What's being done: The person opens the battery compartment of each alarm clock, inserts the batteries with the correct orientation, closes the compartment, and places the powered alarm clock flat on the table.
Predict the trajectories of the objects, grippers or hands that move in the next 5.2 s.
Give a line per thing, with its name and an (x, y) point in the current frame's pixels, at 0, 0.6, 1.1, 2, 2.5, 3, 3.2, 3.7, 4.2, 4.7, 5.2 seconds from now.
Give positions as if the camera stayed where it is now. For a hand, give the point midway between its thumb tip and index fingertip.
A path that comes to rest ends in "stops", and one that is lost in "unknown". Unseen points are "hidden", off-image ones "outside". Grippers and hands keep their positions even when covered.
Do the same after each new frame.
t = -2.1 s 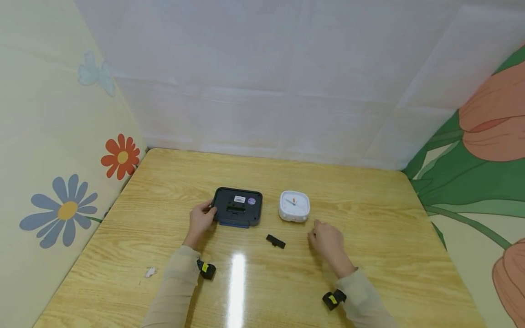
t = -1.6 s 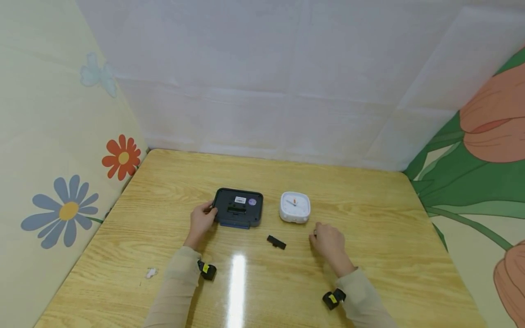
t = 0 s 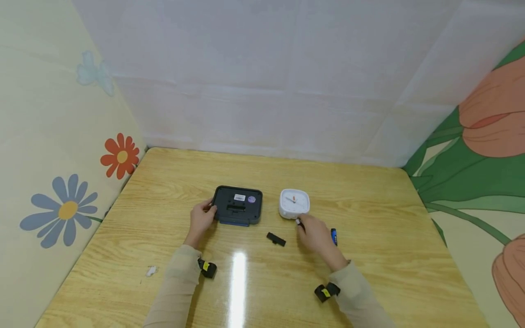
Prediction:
black and silver battery: (300, 224) (292, 218) (281, 214) (261, 212) (253, 210) (248, 208) (246, 208) (243, 208) stops
right hand: (300, 225) (292, 221) (282, 217) (262, 215) (255, 212) (249, 211) (248, 211) stops

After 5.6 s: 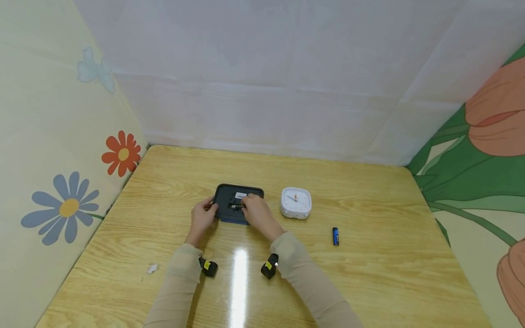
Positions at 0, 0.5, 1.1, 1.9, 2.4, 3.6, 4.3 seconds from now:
right hand: (242, 209) (240, 209) (242, 209) (245, 208) (246, 206) (252, 216) (264, 233)

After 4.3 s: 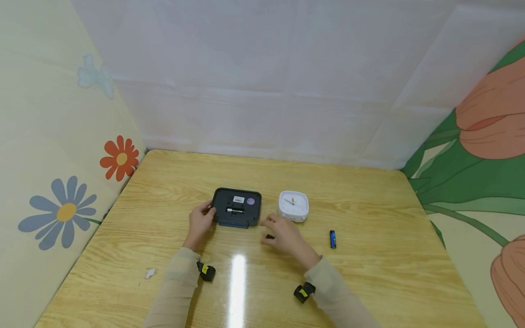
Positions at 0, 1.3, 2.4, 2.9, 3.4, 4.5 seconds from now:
black battery cover: (270, 238) (273, 240) (271, 237) (269, 235) (263, 229) (245, 214)
right hand: (262, 236) (276, 247) (276, 244) (274, 241) (268, 234) (251, 219)

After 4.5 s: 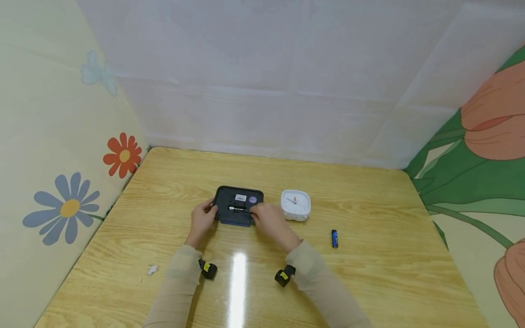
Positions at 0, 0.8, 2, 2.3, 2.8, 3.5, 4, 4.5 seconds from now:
black battery cover: (247, 212) (238, 208) (234, 206) stops
right hand: (253, 218) (243, 211) (239, 209) stops

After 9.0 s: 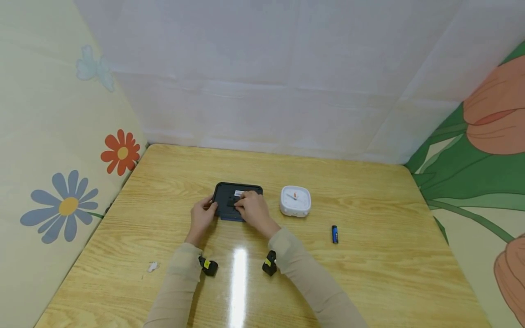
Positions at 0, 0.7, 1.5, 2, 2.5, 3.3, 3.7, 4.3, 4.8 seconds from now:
right hand: (236, 208) (235, 208) (236, 207) (237, 208) (236, 208) (237, 206) (242, 204) (255, 200) (260, 201)

